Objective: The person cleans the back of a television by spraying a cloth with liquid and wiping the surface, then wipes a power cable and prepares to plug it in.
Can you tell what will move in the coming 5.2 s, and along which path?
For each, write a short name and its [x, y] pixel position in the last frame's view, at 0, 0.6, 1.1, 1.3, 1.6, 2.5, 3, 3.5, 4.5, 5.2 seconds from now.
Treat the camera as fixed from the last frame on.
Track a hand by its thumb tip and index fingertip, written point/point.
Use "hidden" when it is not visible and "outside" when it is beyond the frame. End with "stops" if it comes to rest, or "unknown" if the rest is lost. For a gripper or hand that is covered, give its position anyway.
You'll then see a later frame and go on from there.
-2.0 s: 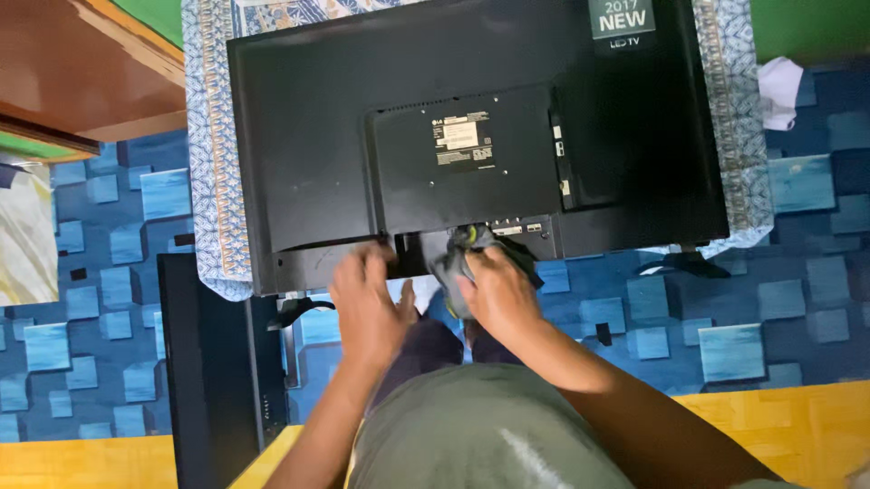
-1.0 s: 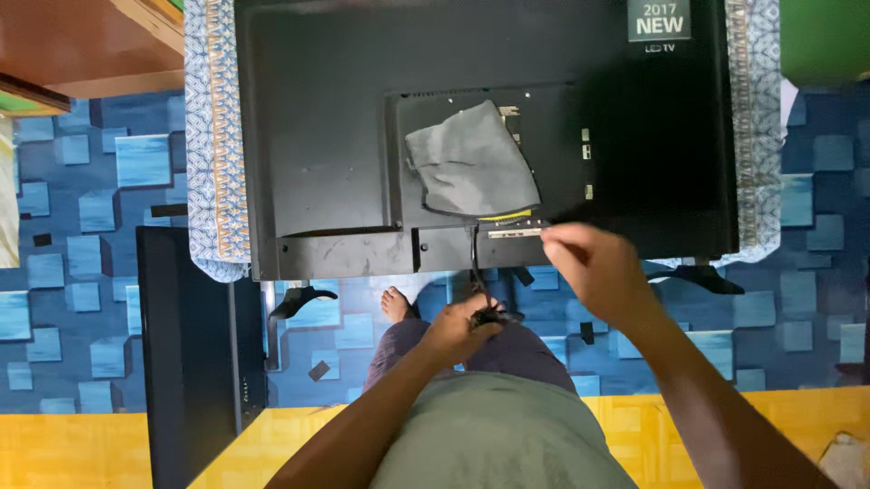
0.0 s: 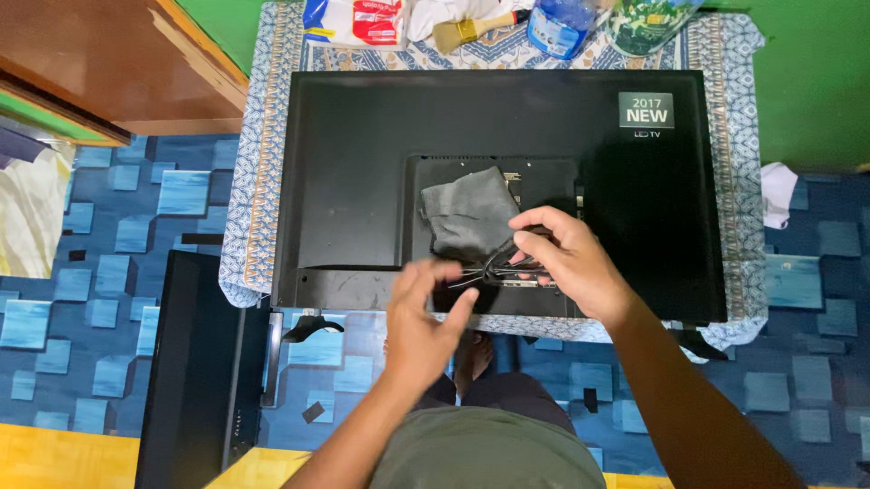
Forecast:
gray and yellow cleaning cloth: [469, 213] [469, 213] [469, 213] [469, 213] [469, 213] [469, 213] [469, 213] [469, 213] [494, 191] [472, 114]
black power cable: [492, 269] [485, 239] [484, 207] [482, 221] [499, 234] [488, 225] [488, 219] [460, 202] [446, 164] [454, 151]
left hand: [475, 288]/[466, 278] [477, 235]/[470, 247] [492, 246]/[489, 235] [484, 249]/[460, 192] [494, 267]/[482, 210] [486, 256]/[480, 226] [489, 266]/[473, 207] [410, 134]/[431, 132] [351, 99]/[379, 118] [477, 153]/[477, 140]
right hand: [522, 238]/[511, 234] [510, 221]/[505, 208] [490, 226]/[503, 193] [513, 203]/[524, 190] [530, 151]/[523, 136] [557, 66]/[542, 38] outside unknown

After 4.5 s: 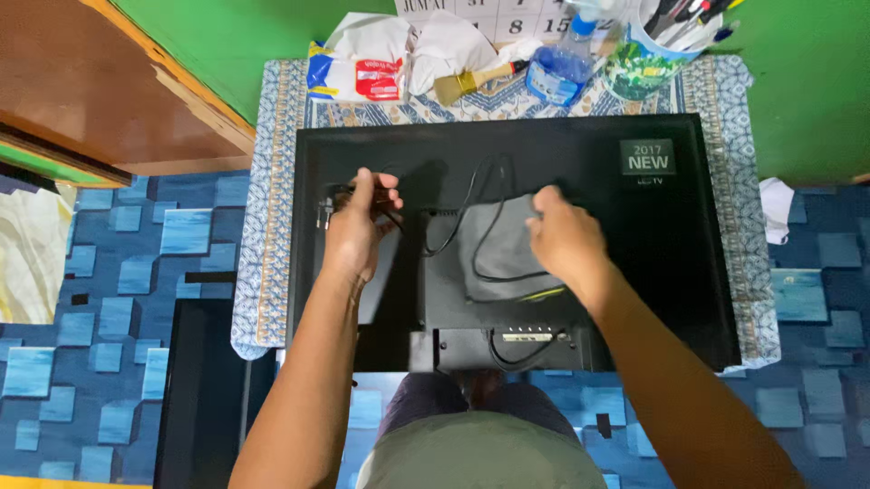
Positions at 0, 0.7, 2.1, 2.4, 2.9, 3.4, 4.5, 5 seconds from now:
gray and yellow cleaning cloth: [506, 250] [481, 191] [494, 209] [485, 192] [499, 190] [514, 172] [469, 191] [478, 197]
black power cable: [455, 224] [462, 208] [479, 201] [472, 186] [481, 195] [484, 196] [464, 180] [463, 182]
left hand: [361, 172]/[388, 186] [487, 215]/[486, 201] [488, 206]/[490, 194] [483, 202]/[488, 191] [493, 205]/[495, 182] [469, 194]/[475, 170] [458, 204]/[454, 180] [461, 195]/[465, 196]
right hand: [531, 224]/[540, 210] [504, 204]/[488, 181] [507, 162]/[501, 179] [496, 172]/[494, 164] [496, 171]/[498, 167] [540, 156]/[529, 133] [468, 210]/[474, 167] [475, 208]/[480, 181]

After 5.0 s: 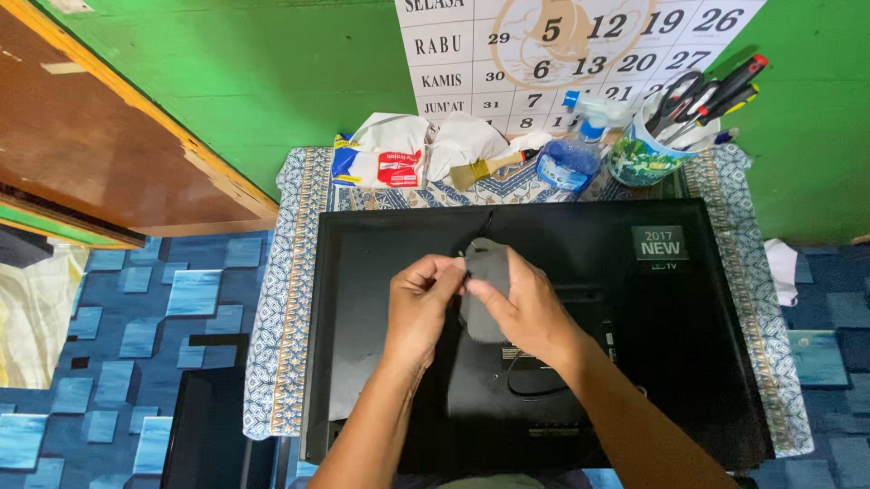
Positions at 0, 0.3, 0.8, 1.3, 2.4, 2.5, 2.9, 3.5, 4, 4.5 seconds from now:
gray and yellow cleaning cloth: [484, 285] [496, 287] [493, 290] [484, 280] [487, 281] [488, 283] [516, 280] [517, 260] [499, 276] [531, 245]
black power cable: [465, 258] [479, 257] [470, 253] [467, 253] [455, 254] [447, 249] [464, 265] [487, 305] [470, 296] [487, 286]
left hand: [463, 270]/[467, 271] [478, 272]/[474, 261] [472, 267]/[471, 263] [456, 259]/[457, 258] [455, 257]/[439, 257] [450, 256]/[433, 258] [414, 246]/[393, 245] [480, 253]/[488, 235] [476, 269]/[472, 260] [458, 283]/[452, 271]
right hand: [477, 284]/[481, 257] [488, 266]/[475, 266] [489, 270]/[480, 266] [477, 271]/[474, 260] [479, 275]/[474, 258] [480, 277]/[477, 261] [507, 276]/[503, 274] [505, 259]/[505, 243] [496, 279]/[496, 266] [551, 235]/[526, 226]

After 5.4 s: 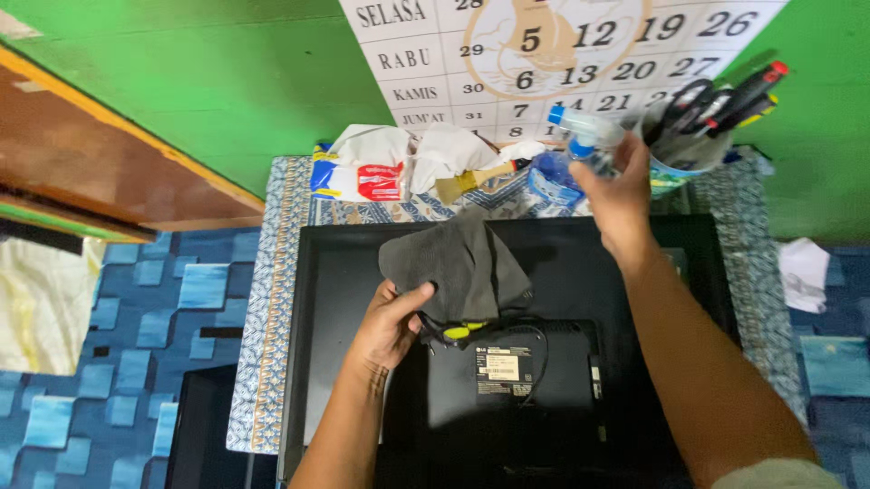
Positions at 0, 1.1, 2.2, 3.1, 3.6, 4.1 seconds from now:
gray and yellow cleaning cloth: [455, 269] [460, 280] [457, 290] [446, 304] [443, 298] [458, 298]
black power cable: [503, 330] [470, 337] [472, 348] [485, 364] [481, 359] [482, 367]
blue spray bottle: [568, 168] [566, 391] [567, 393] [584, 167] [574, 160] [563, 167]
left hand: [428, 283]/[426, 282] [424, 296]/[439, 283] [413, 296]/[435, 287] [400, 318]/[415, 304] [400, 319]/[406, 300] [423, 308]/[429, 289]
right hand: [577, 167]/[613, 140] [510, 332]/[515, 336] [513, 343]/[508, 334] [575, 154]/[609, 116] [564, 152]/[593, 117] [503, 252]/[494, 247]

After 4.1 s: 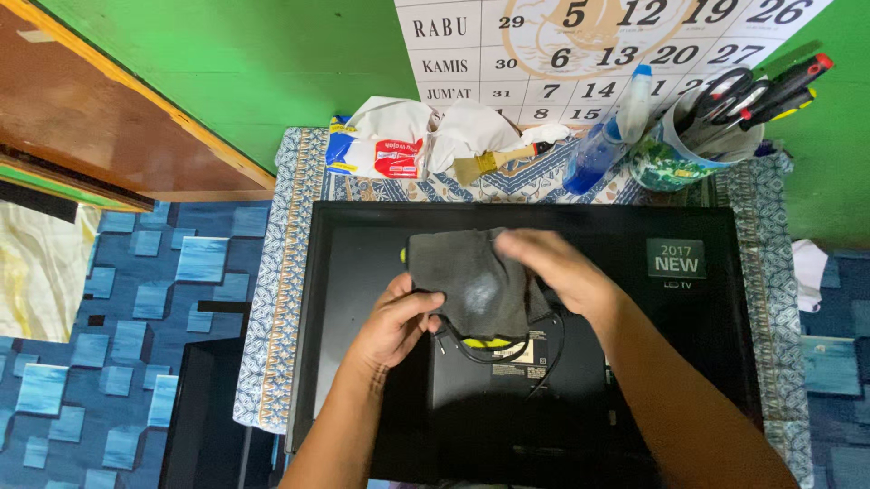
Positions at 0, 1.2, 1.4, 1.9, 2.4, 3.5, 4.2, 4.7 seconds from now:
gray and yellow cleaning cloth: [469, 285] [455, 290] [436, 310] [470, 334] [490, 326] [469, 275] [464, 291] [455, 297]
black power cable: [492, 356] [423, 287] [408, 307] [425, 307] [431, 306] [451, 284] [436, 273] [438, 271]
left hand: [434, 294]/[440, 276] [420, 296]/[421, 267] [422, 299]/[424, 267] [408, 289]/[394, 252] [430, 301]/[432, 277] [453, 290]/[472, 284] [448, 284]/[460, 284] [433, 276]/[441, 272]
right hand: [516, 240]/[506, 235] [450, 297]/[455, 283] [427, 300]/[442, 290] [455, 317]/[469, 292] [499, 299]/[501, 280] [454, 290]/[450, 269] [458, 275]/[460, 262] [458, 292]/[460, 254]

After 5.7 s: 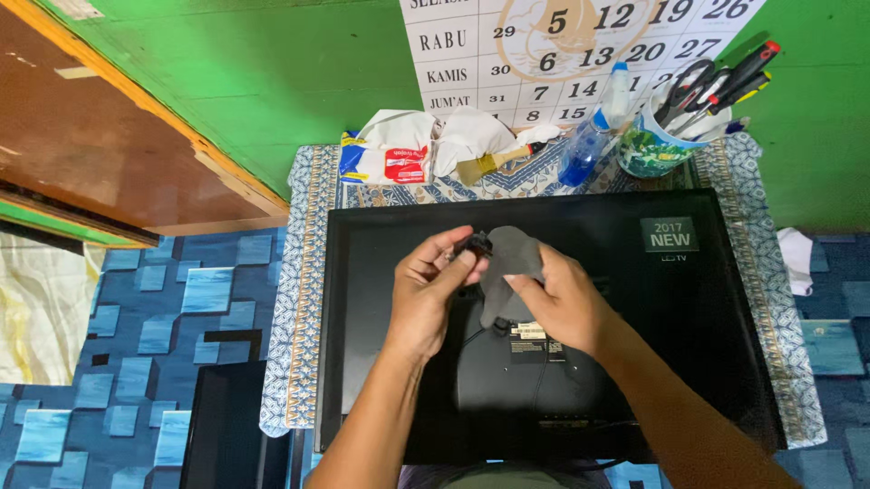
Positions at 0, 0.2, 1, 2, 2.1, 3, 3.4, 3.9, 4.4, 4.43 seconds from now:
gray and yellow cleaning cloth: [510, 272] [500, 274] [545, 280] [546, 261] [543, 263] [558, 247] [543, 244] [590, 239] [560, 241] [557, 240]
black power cable: [477, 247] [476, 265] [490, 254] [510, 242] [507, 240] [509, 226] [497, 219] [493, 202] stops
left hand: [470, 258]/[469, 233] [479, 261]/[481, 241] [464, 253]/[463, 236] [512, 247]/[506, 238] [504, 244]/[500, 239] [483, 235]/[488, 244] [476, 223]/[478, 237] [393, 220]/[414, 234] [443, 222]/[454, 242] [442, 222]/[452, 244]
right hand: [506, 275]/[497, 250] [503, 275]/[501, 257] [549, 281]/[540, 267] [541, 257]/[539, 229] [543, 259]/[540, 227] [553, 241]/[541, 227] [546, 241]/[537, 215] [587, 226]/[585, 223] [569, 243]/[556, 221] [569, 241]/[555, 218]

